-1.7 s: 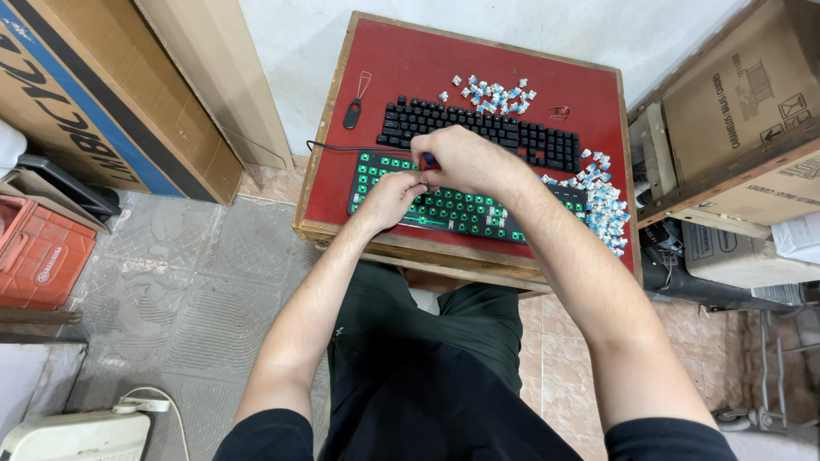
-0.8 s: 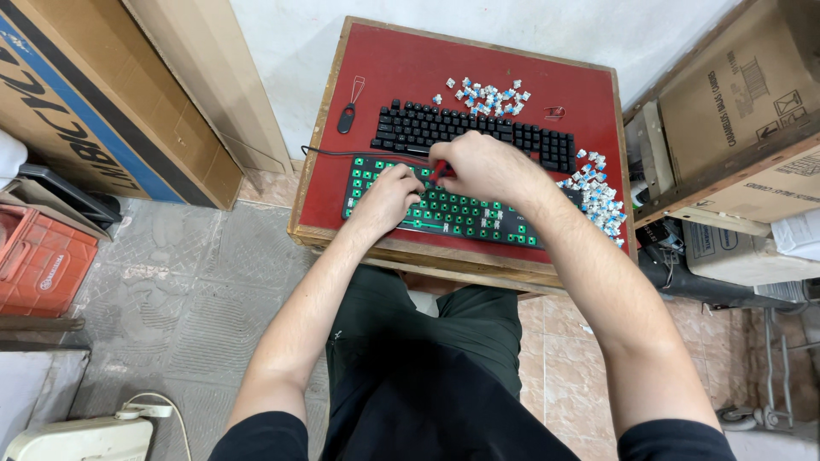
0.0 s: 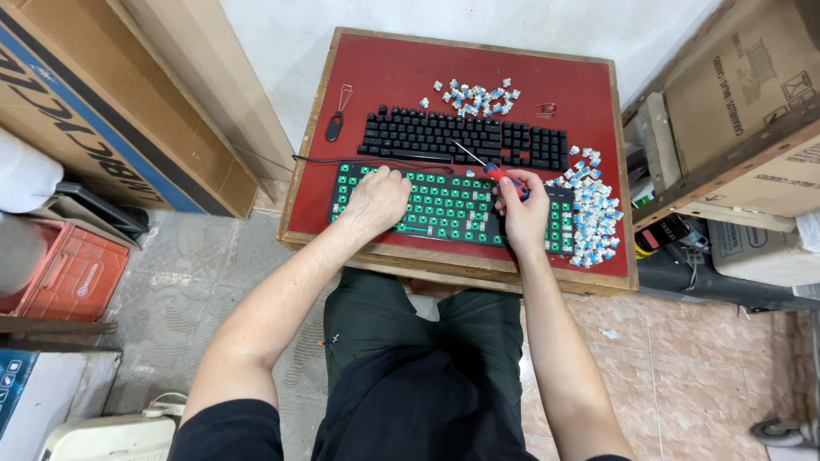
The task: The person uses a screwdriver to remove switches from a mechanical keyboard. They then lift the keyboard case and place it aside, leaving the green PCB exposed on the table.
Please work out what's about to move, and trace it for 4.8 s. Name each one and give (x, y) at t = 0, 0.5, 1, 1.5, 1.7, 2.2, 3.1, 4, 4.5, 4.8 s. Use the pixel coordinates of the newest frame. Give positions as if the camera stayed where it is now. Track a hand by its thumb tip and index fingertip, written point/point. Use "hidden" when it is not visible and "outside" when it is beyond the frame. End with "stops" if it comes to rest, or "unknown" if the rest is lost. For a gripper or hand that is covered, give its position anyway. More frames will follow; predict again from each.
red and blue screwdriver: (493, 170) (493, 178) (492, 179) (492, 179) (488, 181) (449, 147) (402, 129) (398, 145) hidden hidden
left hand: (401, 193)/(399, 192) (488, 131)/(486, 125) (542, 101)/(543, 103) (539, 103)/(541, 105) (510, 117)/(513, 119) (415, 162)/(422, 159) (404, 163)/(411, 157) (409, 165)/(408, 161) stops
right hand: (504, 179)/(507, 171) (494, 187)/(505, 175) (493, 190)/(501, 179) (495, 189)/(503, 178) (493, 190)/(501, 179) (442, 142)/(454, 137) (392, 135)/(408, 126) (373, 125)/(412, 125) (397, 163)/(387, 126) (401, 143)/(405, 134)

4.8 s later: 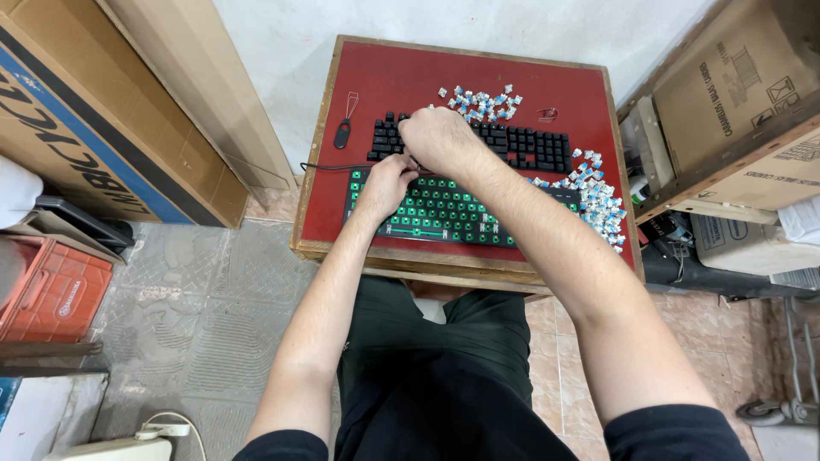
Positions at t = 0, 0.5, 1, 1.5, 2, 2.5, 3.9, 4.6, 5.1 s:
red and blue screwdriver: hidden hidden (505, 170) (529, 167) (535, 167) (528, 168) (351, 118) hidden hidden
left hand: (416, 172)/(416, 170) (413, 177)/(414, 173) (407, 167)/(405, 167) (497, 128)/(499, 124) (539, 107)/(545, 107) (551, 101)/(540, 125) (359, 158)/(363, 152) stops
right hand: (413, 147)/(417, 139) (438, 148)/(436, 151) (509, 176)/(512, 166) (538, 174)/(557, 158) (540, 174)/(557, 159) (533, 171)/(533, 162) (339, 117)/(332, 107) (329, 125)/(365, 125) (368, 136)/(368, 126)

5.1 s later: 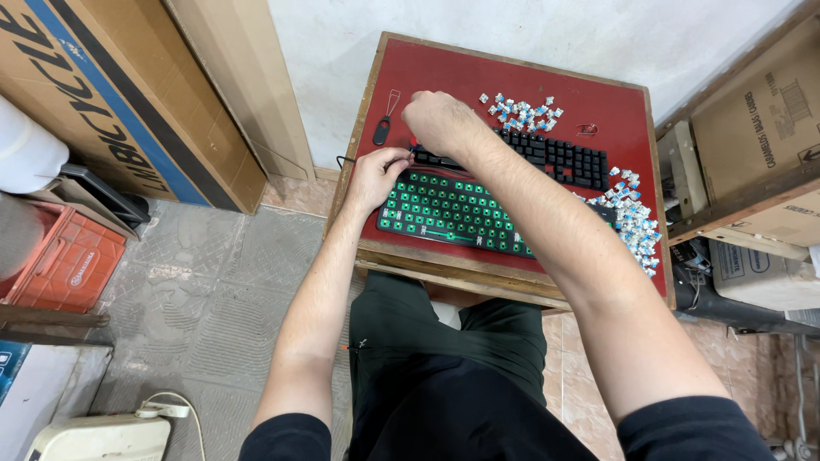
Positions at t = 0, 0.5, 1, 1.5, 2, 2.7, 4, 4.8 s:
red and blue screwdriver: hidden hidden hidden hidden hidden (466, 149) (529, 184) (587, 180)
left hand: (409, 162)/(414, 154) (407, 161)/(408, 158) (408, 162)/(406, 154) (407, 162)/(401, 158) (409, 164)/(404, 158) (398, 171)/(395, 166) (400, 171)/(392, 168) (561, 134)/(561, 131)
right hand: (421, 138)/(422, 129) (387, 150)/(393, 122) (394, 142)/(406, 134) (390, 158)/(384, 99) (401, 142)/(406, 138) (479, 158)/(469, 164) (532, 194)/(535, 186) (578, 192)/(590, 184)

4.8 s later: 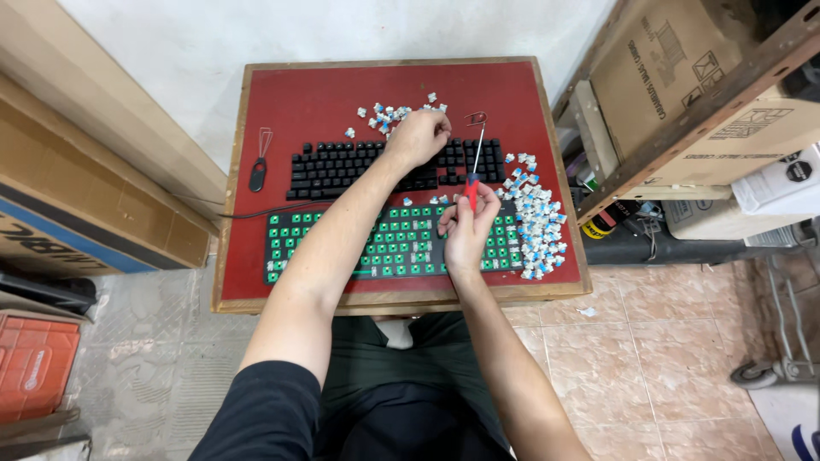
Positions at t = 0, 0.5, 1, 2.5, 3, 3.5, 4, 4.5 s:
red and blue screwdriver: (473, 183) (470, 181) (452, 180) (234, 215) (232, 213) hidden hidden hidden
left hand: (447, 135)/(448, 131) (471, 110)/(477, 109) (431, 159)/(443, 123) (265, 238)/(271, 234) (265, 241)/(271, 240) (271, 244)/(266, 243) (279, 240)/(267, 238) (267, 245)/(259, 240)
right hand: (467, 198)/(478, 186) (465, 199)/(476, 185) (455, 195)/(459, 180) (213, 227)/(245, 206) (225, 232)/(244, 212) (227, 266)/(214, 227) (232, 227)/(250, 217) (238, 271)/(220, 231)

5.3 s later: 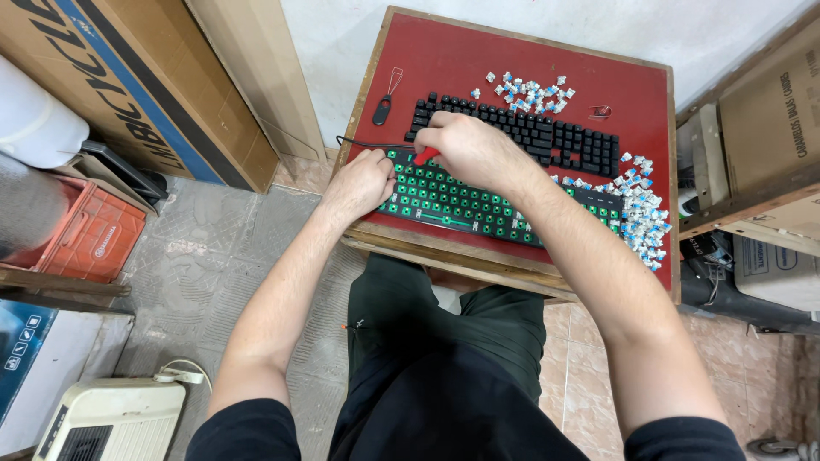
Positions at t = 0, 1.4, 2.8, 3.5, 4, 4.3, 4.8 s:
red and blue screwdriver: (424, 156) (592, 181) (629, 119) stops
left hand: (392, 183)/(386, 179) (584, 100)/(602, 108) (525, 201)/(530, 198) (524, 198)/(528, 196) (471, 212)/(481, 196) (470, 213)/(476, 188) (471, 212)/(472, 186)
right hand: (438, 162)/(428, 153) (576, 179)/(581, 177) (626, 128)/(632, 124) (612, 138)/(617, 129) (549, 229)/(548, 211) (558, 239)/(548, 211) (554, 243)/(550, 209)

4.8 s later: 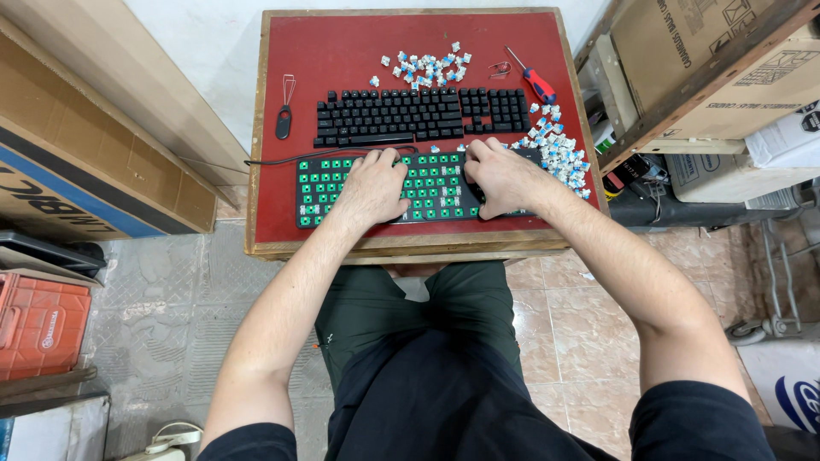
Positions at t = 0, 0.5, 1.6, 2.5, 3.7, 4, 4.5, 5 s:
red and blue screwdriver: (530, 76) (530, 76) (530, 76) (531, 76) (571, 138) (572, 139) (569, 140) (565, 145)
right hand: (487, 213)/(476, 182) (489, 212)/(477, 181) (542, 224)/(548, 207) (546, 106)/(553, 106) (566, 115)/(587, 121) (566, 114)/(590, 120) (564, 115)/(586, 122) (560, 153)/(556, 138)

